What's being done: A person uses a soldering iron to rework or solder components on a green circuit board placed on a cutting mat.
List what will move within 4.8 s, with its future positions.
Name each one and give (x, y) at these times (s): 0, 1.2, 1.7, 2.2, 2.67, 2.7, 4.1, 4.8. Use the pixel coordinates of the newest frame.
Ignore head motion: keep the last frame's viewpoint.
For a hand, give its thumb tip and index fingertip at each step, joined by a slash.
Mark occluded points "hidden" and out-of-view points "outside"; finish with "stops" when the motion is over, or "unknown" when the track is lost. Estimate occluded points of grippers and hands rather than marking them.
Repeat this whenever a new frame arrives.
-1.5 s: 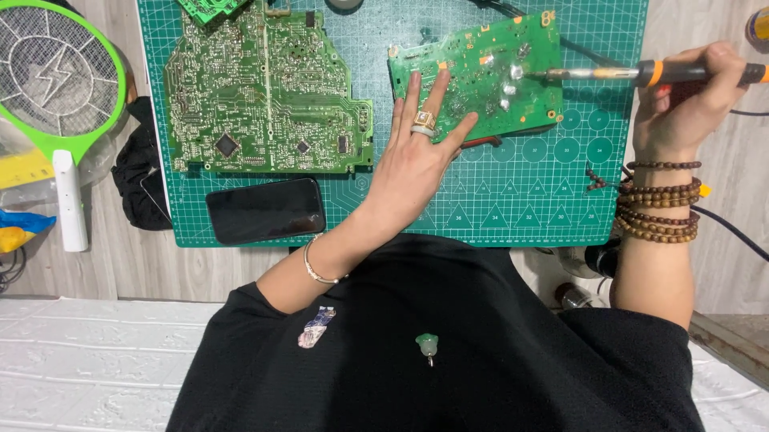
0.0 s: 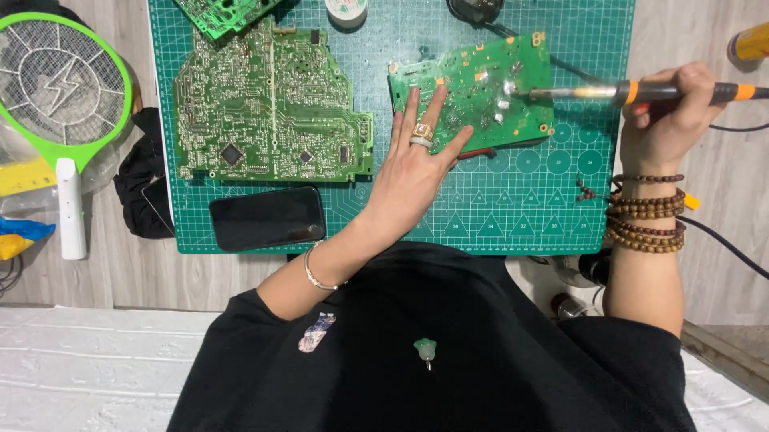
black and orange soldering iron: (631, 92) (625, 111) (630, 119) (641, 111) (643, 109) (641, 109) (626, 114) (626, 108)
right hand: (685, 71)/(659, 92) (681, 82)/(664, 112) (684, 84)/(670, 110) (695, 81)/(678, 106) (701, 82)/(680, 104) (698, 82)/(678, 105) (692, 93)/(675, 103) (692, 93)/(670, 101)

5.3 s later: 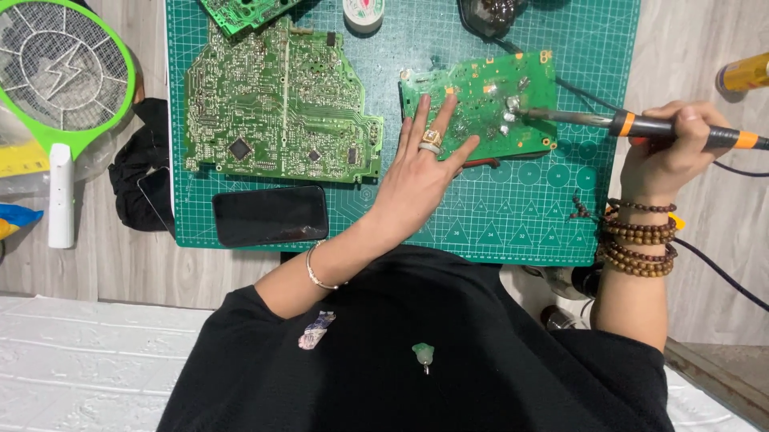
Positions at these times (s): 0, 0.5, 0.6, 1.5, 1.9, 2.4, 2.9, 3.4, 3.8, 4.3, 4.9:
right hand: (691, 113)/(676, 119) (690, 111)/(671, 124) (691, 110)/(674, 123) (684, 104)/(658, 125) (685, 105)/(656, 126) (689, 102)/(664, 121) (681, 100)/(656, 122) (684, 102)/(661, 125) (688, 100)/(662, 120) (681, 98)/(657, 117) (680, 98)/(656, 116)

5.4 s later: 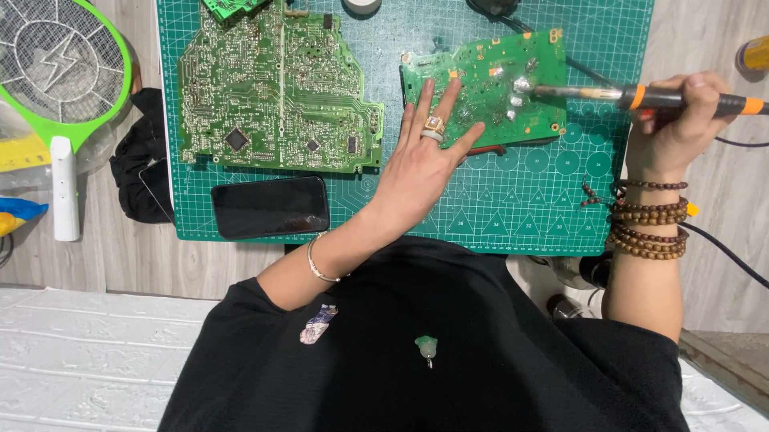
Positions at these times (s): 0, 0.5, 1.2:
black and orange soldering iron: (637, 97) (637, 97) (655, 96)
right hand: (694, 78)/(671, 101) (699, 79)/(673, 103) (715, 77)/(689, 99)

